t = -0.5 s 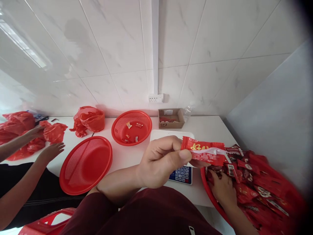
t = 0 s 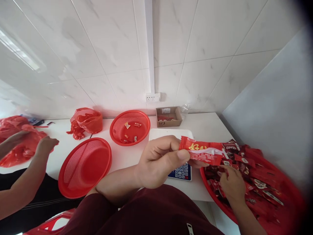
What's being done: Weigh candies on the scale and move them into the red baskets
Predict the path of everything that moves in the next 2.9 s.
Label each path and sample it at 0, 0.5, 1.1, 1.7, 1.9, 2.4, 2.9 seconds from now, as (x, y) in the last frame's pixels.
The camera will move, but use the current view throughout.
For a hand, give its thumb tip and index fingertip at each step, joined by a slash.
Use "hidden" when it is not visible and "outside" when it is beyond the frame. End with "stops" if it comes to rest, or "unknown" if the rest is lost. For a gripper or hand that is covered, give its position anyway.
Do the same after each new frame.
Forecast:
red candy with white stripe: (202, 151) (217, 165) (211, 171) stops
left hand: (189, 152)/(181, 164) (207, 167)/(194, 174) (216, 186)/(195, 186) (228, 202)/(197, 191) (229, 204)/(198, 191) (225, 198)/(198, 189) (227, 200)/(195, 190)
right hand: (225, 171)/(218, 165) (244, 165)/(239, 154) (228, 169)/(222, 177) (228, 171)/(224, 175) (226, 170)/(221, 174) stops

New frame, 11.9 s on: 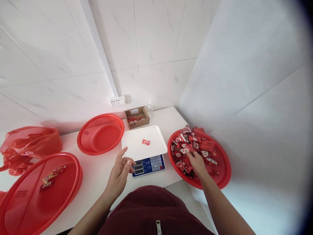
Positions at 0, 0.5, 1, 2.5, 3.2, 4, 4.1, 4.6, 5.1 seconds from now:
dark red candy with white print: (186, 151) (126, 135) (126, 135) (126, 135) (126, 135) (136, 139) (136, 140) (132, 141) (94, 139)
shiny red wrapped candy: hidden hidden hidden (160, 152) (165, 145) (174, 164) (174, 164) (174, 165) (171, 172)
left hand: (128, 160)/(125, 148) (133, 158)/(131, 148) (132, 158)/(131, 149) (127, 169)/(128, 162) (131, 158)/(133, 153) (150, 147)/(145, 138) (154, 150)/(150, 140) (149, 150)/(144, 139) (139, 174)/(131, 164)
right hand: (186, 151)/(187, 155) (165, 141)/(163, 141) (171, 142)/(175, 136) (160, 143)/(159, 143) (168, 140)/(167, 141) (177, 157)/(175, 158) (176, 157)/(174, 158) (176, 157)/(173, 159) (170, 165)/(167, 166)

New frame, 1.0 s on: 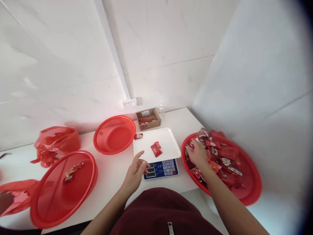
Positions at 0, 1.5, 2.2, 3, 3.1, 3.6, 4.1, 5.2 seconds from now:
dark red candy with white print: (139, 136) (139, 136) (139, 136) (147, 141) (147, 142) (144, 143) (108, 139) (108, 139)
red candy with white label: hidden (163, 152) (163, 152) (163, 152) (164, 152) (161, 150) (160, 147) (160, 147)
shiny red wrapped candy: hidden (173, 155) (178, 149) (188, 170) (188, 170) (188, 171) (185, 178) (188, 179)
left hand: (144, 161)/(143, 152) (140, 172)/(140, 164) (144, 161)/(144, 155) (162, 150)/(156, 140) (166, 153)/(162, 142) (161, 153)/(155, 141) (150, 177)/(143, 166) (160, 147)/(157, 142)
right hand: (185, 146)/(189, 139) (173, 147)/(172, 147) (181, 144)/(181, 144) (191, 162)/(189, 163) (191, 162)/(189, 163) (190, 163)/(187, 164) (183, 171)/(180, 171) (192, 172)/(189, 173)

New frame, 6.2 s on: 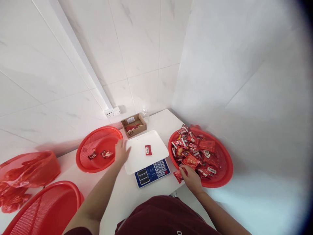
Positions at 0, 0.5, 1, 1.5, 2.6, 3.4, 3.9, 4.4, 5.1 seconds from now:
shiny red wrapped candy: (179, 176) (179, 176) (185, 160) hidden hidden hidden hidden hidden hidden
red and orange candy: hidden hidden hidden hidden (183, 153) (161, 163) (89, 174) (77, 201) outside
left hand: (129, 148)/(127, 142) (140, 152)/(145, 149) (112, 150)/(109, 146) (151, 163)/(151, 157) (164, 166)/(163, 162) (167, 162)/(163, 157) (92, 176)/(91, 172) (40, 214)/(33, 213) (143, 162)/(144, 161)
right hand: (181, 168)/(179, 169) (181, 168)/(179, 169) (189, 155)/(186, 154) (183, 153)/(181, 148) (186, 153)/(184, 153) (178, 158)/(174, 155) (186, 154)/(185, 150) (186, 154)/(185, 150) (187, 148)/(187, 144)

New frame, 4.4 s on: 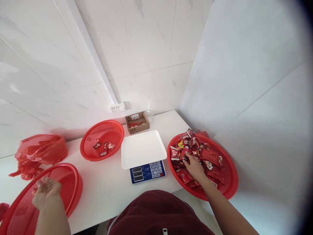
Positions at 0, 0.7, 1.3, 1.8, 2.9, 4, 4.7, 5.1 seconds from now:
red and orange candy: (77, 182) (52, 223) stops
red packet with yellow circle: hidden hidden (199, 154) (166, 157) (146, 150) stops
small cream and red candy: hidden hidden hidden hidden (135, 166) (129, 168) (127, 170) (126, 170)
dark red wrapped candy: hidden hidden hidden hidden (155, 171) (140, 176) (137, 178) (137, 180)
left hand: (44, 186)/(38, 184) (138, 159)/(139, 158) (150, 162)/(150, 162) (159, 157)/(163, 158) (137, 165)/(134, 162) (127, 168)/(126, 171) (125, 170)/(123, 172) (122, 168)/(123, 169)
right hand: (185, 160)/(185, 154) (187, 154)/(189, 149) (201, 153)/(202, 151) (173, 157)/(172, 153) (149, 163)/(149, 163) (131, 166)/(138, 171) (129, 168)/(136, 173) (128, 171)/(133, 176)

